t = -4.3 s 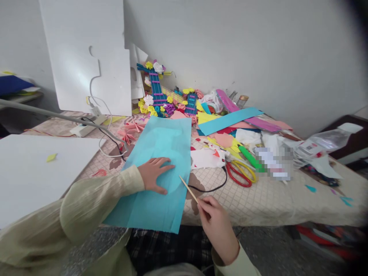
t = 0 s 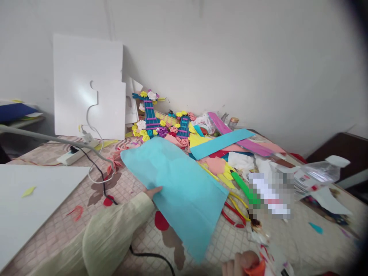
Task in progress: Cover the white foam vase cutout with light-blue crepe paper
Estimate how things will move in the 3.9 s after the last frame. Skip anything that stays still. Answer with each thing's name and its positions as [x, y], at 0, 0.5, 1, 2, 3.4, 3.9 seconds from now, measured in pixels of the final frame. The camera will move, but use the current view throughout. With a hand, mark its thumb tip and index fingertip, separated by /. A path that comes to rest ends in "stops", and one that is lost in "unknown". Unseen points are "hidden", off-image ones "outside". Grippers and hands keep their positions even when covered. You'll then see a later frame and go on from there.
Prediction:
light-blue crepe paper sheet: [175, 184] [175, 184] [174, 174] [176, 165] stops
white hot glue gun: hidden [281, 271] [256, 243] [226, 209] [220, 202] [220, 204]
left hand: [166, 185]/[162, 183] [157, 213]/[166, 204] [172, 191]/[174, 193] [173, 157]/[175, 156] stops

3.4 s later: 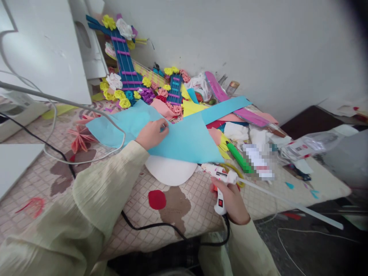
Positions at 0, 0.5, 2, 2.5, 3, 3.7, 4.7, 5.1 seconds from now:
light-blue crepe paper sheet: [167, 140] [167, 139] [166, 142] [166, 142] [167, 143] [166, 141] [161, 141] [158, 136]
white hot glue gun: [221, 176] [221, 179] hidden [206, 200] [214, 193] [220, 183] [212, 181] [184, 163]
left hand: [167, 129]/[169, 129] [167, 129]/[168, 129] [165, 132]/[167, 131] [165, 133]/[166, 132] [165, 133]/[166, 133] [165, 133]/[166, 133] [145, 150]/[158, 120] [152, 127]/[162, 119]

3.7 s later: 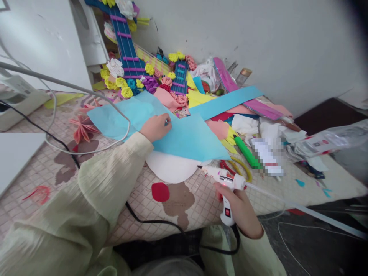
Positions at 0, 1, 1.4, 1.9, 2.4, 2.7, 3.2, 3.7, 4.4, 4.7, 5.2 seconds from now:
light-blue crepe paper sheet: [170, 133] [165, 133] [162, 127] [167, 122] [164, 121] [163, 120] [164, 122] [163, 124] [164, 130] stops
white hot glue gun: [227, 179] [219, 176] [189, 156] [164, 137] [161, 135] [160, 134] [161, 137] [160, 143] [164, 154] [165, 159] [170, 163]
left hand: [169, 124]/[170, 124] [148, 141]/[161, 110] [155, 118]/[166, 108] [155, 116]/[166, 108] [151, 116]/[164, 110] [152, 114]/[165, 108] [152, 114]/[165, 108] [152, 115]/[166, 108] stops
right hand: [216, 183]/[222, 199] [207, 181]/[213, 195] [181, 166]/[191, 183] [158, 146]/[165, 158] [156, 144]/[163, 154] [156, 143]/[163, 154] [155, 145]/[164, 156] [154, 152]/[165, 163] [159, 164]/[171, 175] [161, 170]/[172, 177] [165, 174]/[175, 181]

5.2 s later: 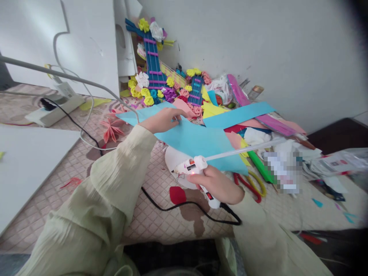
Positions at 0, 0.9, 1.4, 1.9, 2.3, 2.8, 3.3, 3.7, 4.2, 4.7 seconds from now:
white hot glue gun: [193, 167] [196, 170] [201, 176] [208, 181] [216, 188] [215, 189] [210, 185] [213, 187] [219, 192] [227, 196]
right hand: [189, 177]/[198, 184] [191, 180]/[202, 191] [196, 186]/[206, 197] [204, 191]/[215, 204] [212, 197]/[221, 209] [209, 198]/[216, 212] [205, 195]/[213, 211] [207, 197]/[217, 213] [212, 201]/[223, 216] [220, 204]/[231, 220]

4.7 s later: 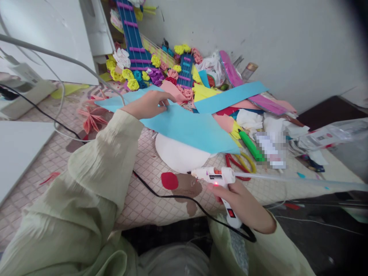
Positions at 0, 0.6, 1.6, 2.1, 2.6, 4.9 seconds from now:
light-blue crepe paper sheet: [173, 120] [173, 119] [176, 123] [178, 127] [175, 146] [178, 146]
white hot glue gun: [217, 176] [226, 175] [331, 238] [340, 262] outside hidden
left hand: [167, 110]/[176, 104] [167, 109]/[176, 103] [167, 116]/[175, 109] [167, 150]/[165, 141] [160, 174]/[163, 173] unknown
right hand: [210, 185]/[220, 198] [217, 182]/[227, 198] [323, 237]/[286, 238] unknown

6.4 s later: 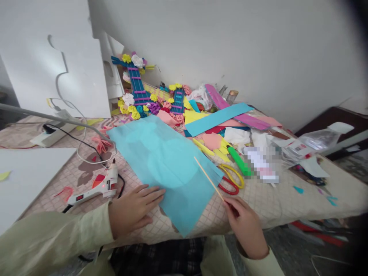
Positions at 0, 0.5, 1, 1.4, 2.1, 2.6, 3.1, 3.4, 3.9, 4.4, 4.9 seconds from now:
thin wooden skewer: [211, 181] [217, 190] [209, 198] [209, 198] [199, 205] [210, 197] [203, 198] [188, 177] [170, 162] [167, 162] [169, 151]
left hand: [153, 218]/[165, 200] [155, 218]/[165, 202] [154, 219]/[165, 204] [154, 219]/[164, 204] [153, 218]/[164, 205] [153, 217]/[164, 204] [154, 219]/[164, 204] [154, 221]/[164, 204] [148, 207]/[155, 193] [144, 205]/[149, 192] [145, 206]/[149, 192]
right hand: [226, 203]/[222, 200] [235, 218]/[231, 215] [233, 221]/[229, 218] [232, 224]/[227, 219] [228, 228]/[222, 223] [229, 223]/[226, 219] [229, 217]/[226, 214] [213, 179]/[210, 181] [186, 153]/[185, 156] [184, 152]/[182, 156] [186, 149]/[184, 152]

